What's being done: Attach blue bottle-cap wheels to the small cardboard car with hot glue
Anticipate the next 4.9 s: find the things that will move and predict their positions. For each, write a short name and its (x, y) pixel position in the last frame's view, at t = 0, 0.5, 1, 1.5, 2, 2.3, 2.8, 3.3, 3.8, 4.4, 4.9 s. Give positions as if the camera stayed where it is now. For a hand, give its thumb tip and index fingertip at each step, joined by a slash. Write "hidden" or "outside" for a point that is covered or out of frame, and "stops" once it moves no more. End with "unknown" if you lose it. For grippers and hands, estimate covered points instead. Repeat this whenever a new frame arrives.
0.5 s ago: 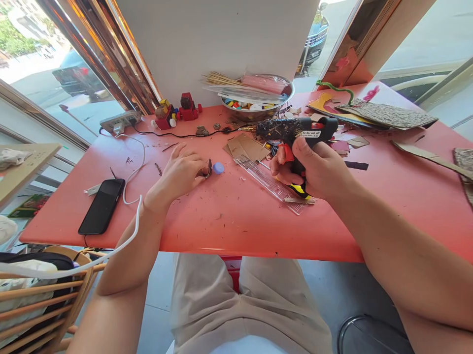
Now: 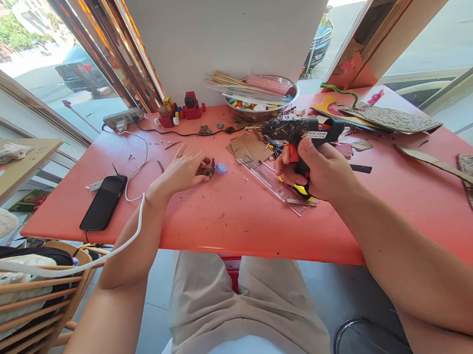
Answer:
black hot glue gun: (302, 133) (298, 134) (298, 133) (289, 145) (269, 159) (279, 166) stops
left hand: (203, 177)/(208, 166) (204, 173)/(209, 169) (203, 172)/(210, 168) (202, 173)/(211, 165) (204, 172)/(212, 166) (203, 167)/(210, 166) (191, 171)/(197, 160) (190, 173)/(197, 167) stops
right hand: (301, 134)/(285, 163) (298, 135)/(282, 163) (295, 135)/(282, 163) (274, 155)/(282, 145) (259, 170)/(258, 157) (220, 182)/(217, 170) (220, 176)/(216, 173) (218, 177)/(213, 174) (218, 174)/(212, 172) (217, 173)/(212, 170) (217, 174)/(212, 163)

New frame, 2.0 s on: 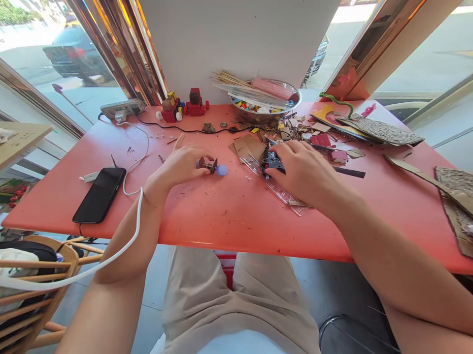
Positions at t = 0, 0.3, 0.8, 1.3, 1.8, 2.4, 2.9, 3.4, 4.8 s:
black hot glue gun: (272, 160) (281, 167) stops
left hand: (206, 170)/(213, 164) (204, 165)/(212, 164) (192, 168)/(199, 157) (191, 170)/(198, 164) (191, 170)/(197, 165) (191, 171)/(197, 167) (191, 171)/(196, 166) (191, 171)/(195, 167) (193, 170)/(197, 170)
right hand: (261, 170)/(260, 158) (221, 180)/(218, 168) (221, 174)/(217, 171) (219, 175)/(214, 172) (219, 172)/(213, 169) (218, 171)/(214, 168) (218, 172)/(213, 161) (218, 170)/(214, 166) (218, 169)/(216, 169)

